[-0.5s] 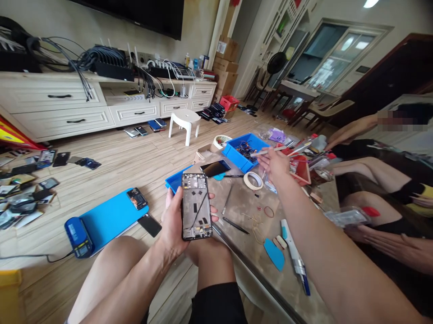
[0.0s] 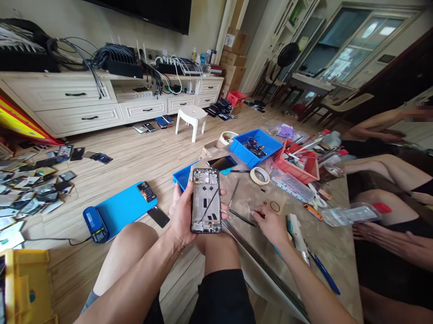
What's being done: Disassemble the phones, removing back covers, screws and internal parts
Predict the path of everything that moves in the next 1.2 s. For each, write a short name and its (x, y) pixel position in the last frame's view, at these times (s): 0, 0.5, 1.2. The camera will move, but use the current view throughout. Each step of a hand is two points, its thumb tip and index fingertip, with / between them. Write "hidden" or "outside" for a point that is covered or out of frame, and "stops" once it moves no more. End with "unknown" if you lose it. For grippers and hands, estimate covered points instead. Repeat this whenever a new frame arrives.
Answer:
right hand: (253, 211)/(253, 213) (259, 215)/(256, 212) (251, 220)/(247, 215)

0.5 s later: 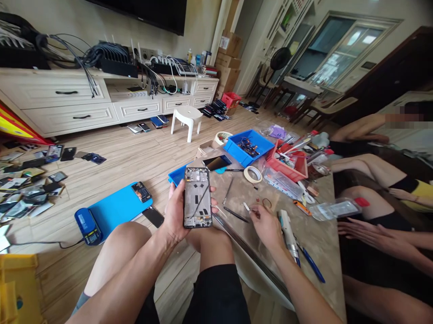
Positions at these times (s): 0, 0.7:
right hand: (252, 212)/(249, 209) (245, 217)/(241, 212)

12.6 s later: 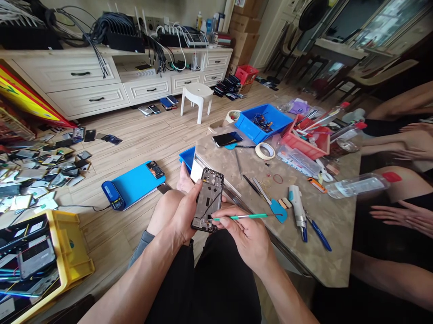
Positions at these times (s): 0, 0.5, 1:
left hand: (199, 192)/(192, 201) (202, 183)/(199, 199) (205, 182)/(205, 191)

